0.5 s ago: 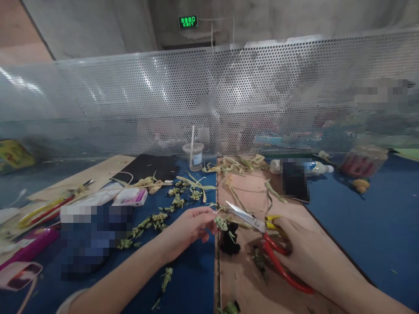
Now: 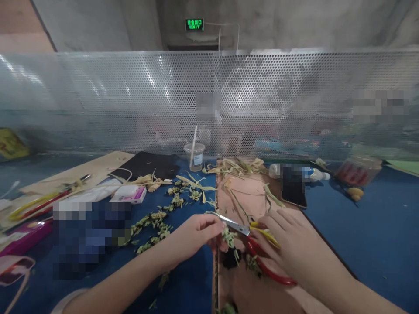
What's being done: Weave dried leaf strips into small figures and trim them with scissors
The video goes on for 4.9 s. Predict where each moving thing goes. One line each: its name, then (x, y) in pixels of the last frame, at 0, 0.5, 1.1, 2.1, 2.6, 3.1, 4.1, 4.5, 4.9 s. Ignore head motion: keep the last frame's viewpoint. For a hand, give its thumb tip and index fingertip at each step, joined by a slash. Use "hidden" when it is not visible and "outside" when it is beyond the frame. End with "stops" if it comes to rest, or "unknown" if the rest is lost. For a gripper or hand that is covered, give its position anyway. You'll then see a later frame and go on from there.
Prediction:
small woven leaf figure: (228, 236) (231, 251) (238, 239) (232, 259) (233, 263) (232, 270) (230, 271) (227, 263) (227, 263)
left hand: (227, 226)/(227, 240) (210, 227)/(215, 218) (104, 262)/(95, 242) (220, 279)/(227, 272) (227, 277)/(231, 286) (225, 278)/(231, 291) (234, 272)/(232, 276) (231, 272)/(230, 269) (226, 269)/(226, 274)
right hand: (257, 237)/(259, 236) (244, 258)/(234, 260) (253, 243)/(246, 249) (250, 272)/(253, 285) (255, 275)/(251, 291) (258, 288)/(262, 311) (250, 288)/(249, 297) (241, 270)/(237, 269) (240, 271)/(236, 267)

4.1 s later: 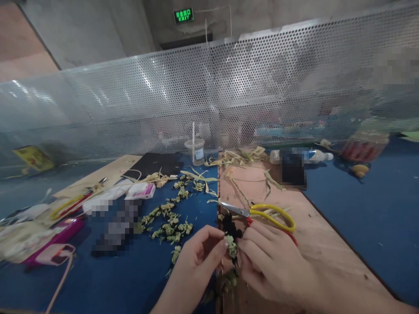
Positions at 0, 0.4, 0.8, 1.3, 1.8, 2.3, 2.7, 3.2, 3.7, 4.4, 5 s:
scissors with red and yellow handles: (248, 214) (248, 214) (248, 214) (248, 214) (248, 214) (248, 214) (248, 214) (250, 214) (248, 203) (244, 214) (245, 212)
small woven leaf figure: (231, 246) (228, 240) (229, 240) (231, 242) (241, 222) (238, 229) (237, 224) (222, 203) (226, 208) (213, 200) (215, 204)
left hand: (230, 243)/(229, 246) (228, 244)/(228, 242) (224, 242)/(225, 247) (228, 242)/(230, 248) (243, 221)/(235, 219) (237, 228)/(233, 228) (238, 225)/(235, 225) (219, 199)/(220, 201) (222, 207)/(225, 203) (216, 202)/(213, 200) (215, 202)/(210, 206)
right hand: (245, 255)/(245, 263) (236, 241)/(233, 241) (236, 242)/(232, 240) (235, 242)/(234, 242) (246, 221)/(243, 220) (241, 230)/(239, 228) (241, 223)/(237, 220) (270, 225)/(265, 214) (266, 216)/(263, 203) (253, 227)/(255, 223) (254, 223)/(256, 217)

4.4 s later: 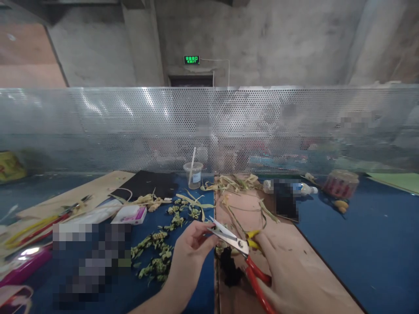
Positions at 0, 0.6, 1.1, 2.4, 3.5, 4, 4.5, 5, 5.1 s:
scissors with red and yellow handles: (246, 249) (247, 246) (246, 249) (251, 243) (252, 245) (252, 246) (256, 240) (256, 255) (256, 259)
small woven leaf figure: (217, 231) (218, 236) (219, 238) (216, 227) (237, 254) (238, 256) (240, 257) (239, 266) (240, 266)
left hand: (220, 234)/(216, 231) (218, 234)/(213, 239) (220, 236)/(213, 240) (213, 225)/(212, 223) (235, 256)/(235, 251) (237, 260)/(237, 253) (236, 255)/(236, 272) (236, 257)/(231, 282) (236, 257)/(231, 282)
right hand: (256, 264)/(258, 260) (257, 260)/(259, 252) (258, 265)/(257, 258) (255, 255)/(258, 252) (241, 257)/(244, 271) (242, 260)/(245, 274) (246, 257)/(248, 274) (247, 274)/(247, 271) (249, 277)/(248, 273)

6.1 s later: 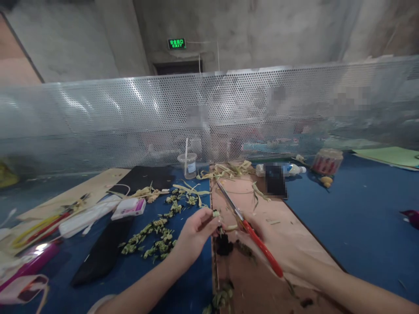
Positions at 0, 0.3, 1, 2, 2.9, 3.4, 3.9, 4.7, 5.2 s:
scissors with red and yellow handles: (243, 221) (239, 219) (237, 227) (238, 227) (238, 228) (239, 222) (240, 221) (242, 219) (242, 224)
small woven leaf figure: (217, 217) (205, 208) (207, 208) (208, 210) (207, 209) (205, 206) (214, 211) (228, 228) (230, 233)
left hand: (222, 220)/(221, 225) (210, 211)/(204, 219) (211, 211)/(207, 218) (211, 212)/(212, 219) (210, 211)/(211, 218) (209, 208)/(210, 212) (218, 219)/(216, 204) (231, 236)/(227, 235) (230, 228)/(231, 235)
right hand: (237, 233)/(233, 229) (239, 234)/(241, 234) (236, 243)/(234, 243) (238, 237)/(241, 244) (242, 240)/(246, 250) (241, 239)/(243, 245) unknown

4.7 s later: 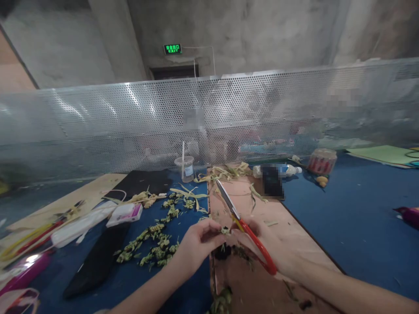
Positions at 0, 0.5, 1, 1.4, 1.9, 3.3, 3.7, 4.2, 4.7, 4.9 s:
scissors with red and yellow handles: (239, 222) (239, 226) (237, 228) (235, 229) (235, 228) (231, 233) (231, 233) (231, 233) (245, 206) (245, 206)
small woven leaf figure: (225, 231) (228, 236) (229, 239) (228, 237) (228, 233) (202, 214) (203, 213) (203, 213) (186, 216) (186, 217)
left hand: (228, 239)/(225, 238) (227, 231)/(229, 238) (229, 234)/(231, 242) (230, 243)/(229, 240) (229, 236)/(229, 240) (206, 215)/(203, 222) (207, 215)/(204, 221) (207, 215)/(206, 220) (193, 218)/(191, 217) (189, 220)/(187, 219)
right hand: (231, 234)/(233, 236) (233, 242)/(230, 241) (232, 250)/(228, 241) (234, 252)/(230, 245) (233, 248)/(232, 242) (234, 249)/(234, 253) (234, 248)/(238, 255) (238, 248)/(244, 258) (246, 218)/(246, 223) (246, 218)/(247, 223)

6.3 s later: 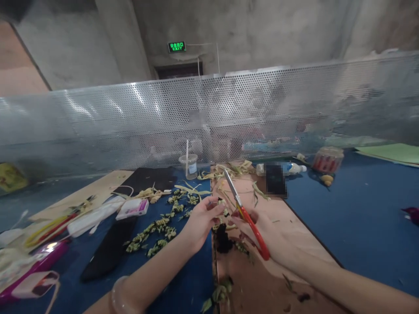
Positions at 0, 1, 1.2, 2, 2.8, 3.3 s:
scissors with red and yellow handles: (240, 208) (249, 212) (248, 214) (246, 212) (237, 224) (237, 223)
small woven leaf figure: (222, 205) (228, 210) (226, 211) (213, 204) stops
left hand: (225, 205)/(221, 204) (235, 224)/(232, 220) (234, 223)/(232, 222) (222, 212)/(218, 199) (222, 210)/(212, 213) (222, 211)/(211, 215)
right hand: (232, 218)/(233, 220) (234, 222)/(238, 239) (232, 224)/(240, 243) (238, 227)/(243, 228) (230, 231)/(228, 231) (229, 237)/(227, 233)

